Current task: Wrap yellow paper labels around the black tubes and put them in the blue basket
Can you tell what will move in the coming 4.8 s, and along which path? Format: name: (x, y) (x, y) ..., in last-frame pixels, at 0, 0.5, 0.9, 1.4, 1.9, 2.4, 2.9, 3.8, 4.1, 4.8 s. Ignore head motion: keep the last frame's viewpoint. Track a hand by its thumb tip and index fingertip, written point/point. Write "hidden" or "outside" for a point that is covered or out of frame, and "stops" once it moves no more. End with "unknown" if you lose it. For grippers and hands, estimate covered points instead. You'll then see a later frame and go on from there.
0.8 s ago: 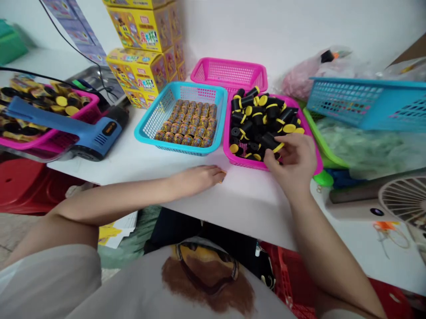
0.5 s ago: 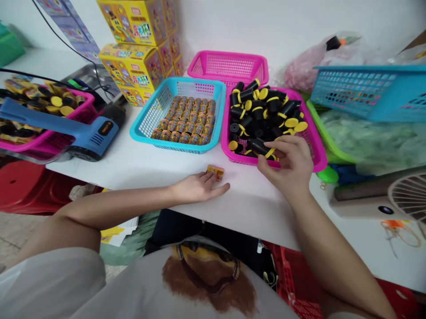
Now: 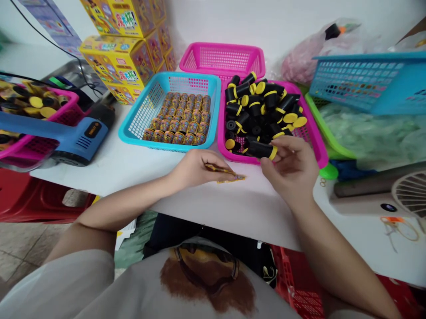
black tube with yellow cap: (262, 151) (249, 161) (245, 164) (242, 174) (238, 175) (243, 175) (235, 175) (224, 175) (220, 169) (217, 183)
yellow printed label: (222, 170) (211, 170) (195, 167) (216, 177) (215, 176) (217, 178) (218, 177) (217, 177) (215, 171) hidden
left hand: (235, 180)/(234, 175) (210, 184)/(216, 171) (197, 173)/(191, 172) (217, 174)/(215, 179) (220, 171)/(215, 182) (222, 175)/(217, 184) (221, 176)/(223, 179) (230, 187)/(229, 158) (235, 183)/(217, 142) (235, 201)/(230, 171)
right hand: (260, 159)/(271, 144) (250, 168)/(254, 152) (246, 170)/(249, 159) (248, 180)/(248, 165) (242, 180)/(242, 167) (250, 181)/(247, 163) (238, 180)/(238, 165) (226, 179)/(232, 173) (219, 190)/(226, 168) (217, 198)/(210, 192)

